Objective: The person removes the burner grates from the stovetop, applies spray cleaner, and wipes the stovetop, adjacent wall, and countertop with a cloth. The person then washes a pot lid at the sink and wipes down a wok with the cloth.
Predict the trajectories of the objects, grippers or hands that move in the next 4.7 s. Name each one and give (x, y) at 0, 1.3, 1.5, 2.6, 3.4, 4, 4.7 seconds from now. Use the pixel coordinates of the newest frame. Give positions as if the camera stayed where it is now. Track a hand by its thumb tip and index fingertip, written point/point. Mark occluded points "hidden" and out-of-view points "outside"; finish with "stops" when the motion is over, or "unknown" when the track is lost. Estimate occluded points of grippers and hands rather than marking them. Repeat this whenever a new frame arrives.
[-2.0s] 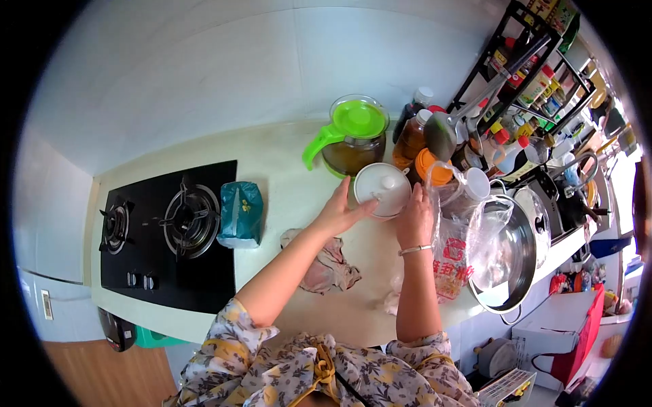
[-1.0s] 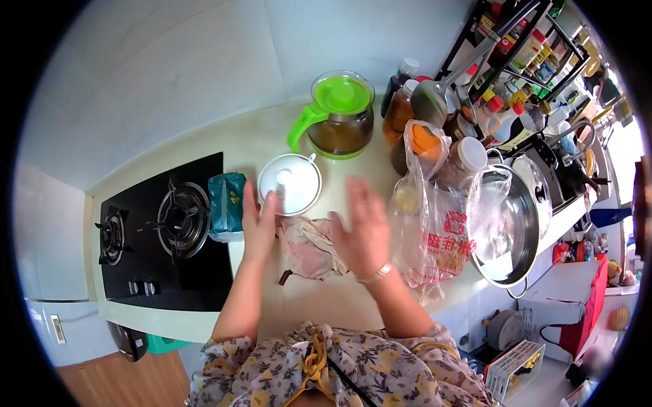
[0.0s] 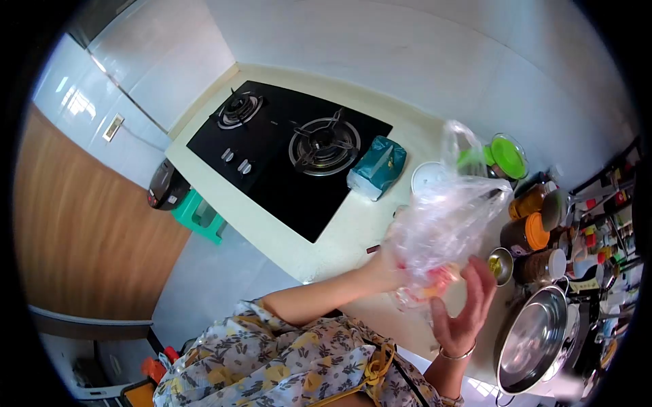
clear plastic bag with red print: (440, 232) (273, 172) stops
pinkish cleaning cloth: (415, 247) (415, 247) (415, 247) (419, 245) hidden (580, 387) hidden
left hand: (437, 272)/(440, 229) (345, 246)/(337, 216) (416, 337)/(424, 316) (422, 257)/(421, 249) (575, 388)/(583, 383) unknown
right hand: (435, 299)/(456, 268) (454, 398)/(469, 392) outside outside (585, 381)/(585, 366) unknown

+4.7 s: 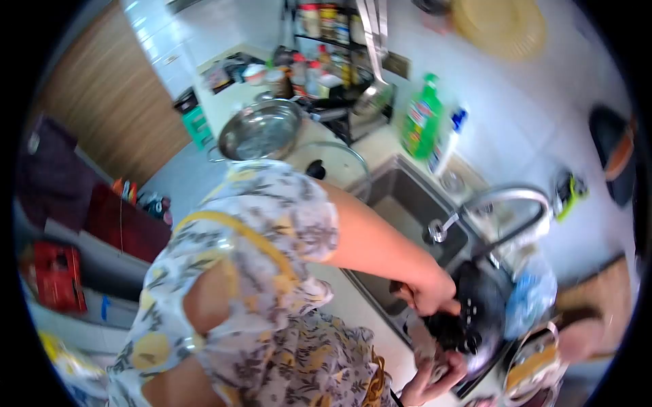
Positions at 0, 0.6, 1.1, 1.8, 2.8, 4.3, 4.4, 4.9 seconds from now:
pinkish cleaning cloth: (424, 344) (406, 360) (383, 320) (255, 176) (145, 85) (164, 61) (182, 51) (211, 30)
black wok with light wooden handle: (473, 310) (499, 318) (507, 307) (285, 81) (176, 116) (172, 86) (174, 79) (181, 55)
left hand: (416, 306)/(415, 306) (389, 340)/(383, 329) (195, 310)/(254, 287) (137, 217)/(150, 206) (124, 193)/(136, 188) (142, 111)/(146, 110) (142, 104)/(147, 103) (152, 80)/(158, 77)
right hand: (428, 363)/(457, 353) (407, 356)/(428, 333) (376, 321)/(386, 308) (286, 186)/(289, 188) (151, 85)/(146, 76) (166, 58)/(166, 58) (182, 49)/(182, 48) (211, 31)/(211, 31)

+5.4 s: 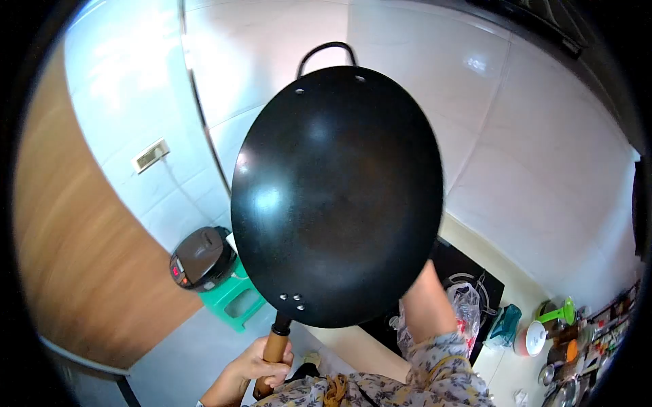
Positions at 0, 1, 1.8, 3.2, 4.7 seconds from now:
pinkish cleaning cloth: (447, 184) (478, 251) (369, 302) (362, 272) (405, 369)
black wok with light wooden handle: (336, 196) (371, 179) (356, 194) (370, 210) (367, 201)
left hand: (289, 373)/(284, 356) outside/(328, 393) (338, 364)/(331, 344) (283, 224)/(286, 221) (324, 281)/(339, 254)
right hand: (395, 197)/(380, 191) (459, 305)/(463, 279) (380, 263)/(368, 246) (376, 250)/(374, 238) (393, 398)/(393, 385)

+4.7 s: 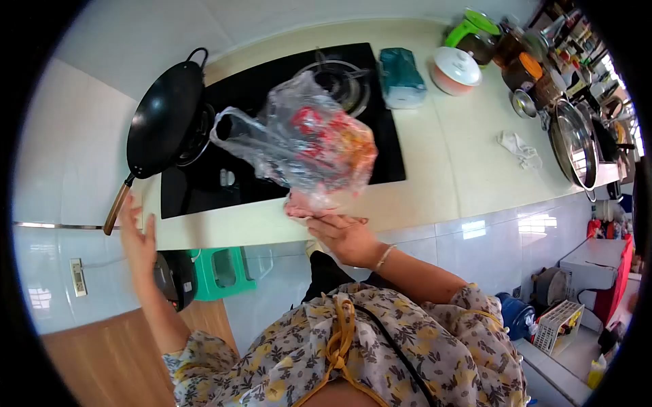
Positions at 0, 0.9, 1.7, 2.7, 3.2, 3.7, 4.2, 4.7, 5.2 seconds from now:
pinkish cleaning cloth: (311, 205) (494, 149) (559, 173) (598, 181) (608, 174) (607, 158) (627, 162) (620, 155) (613, 149)
black wok with dark red handle: hidden hidden hidden (607, 145) (607, 145) (607, 145) (607, 145) (605, 137) (623, 153)
left hand: (149, 215)/(131, 191) (526, 168)/(535, 154) (528, 168)/(518, 150) (609, 174)/(611, 164) (605, 167)/(605, 157) (608, 156)/(608, 149) (617, 155)/(616, 146) (629, 147)/(628, 144) unknown
right hand: (332, 243)/(315, 229) (510, 191)/(508, 177) (562, 198)/(563, 185) (601, 190)/(601, 187) (608, 162)/(606, 156) (610, 151)/(607, 150) (627, 155)/(627, 154) (605, 144)/(600, 136) (608, 138)/(605, 130)

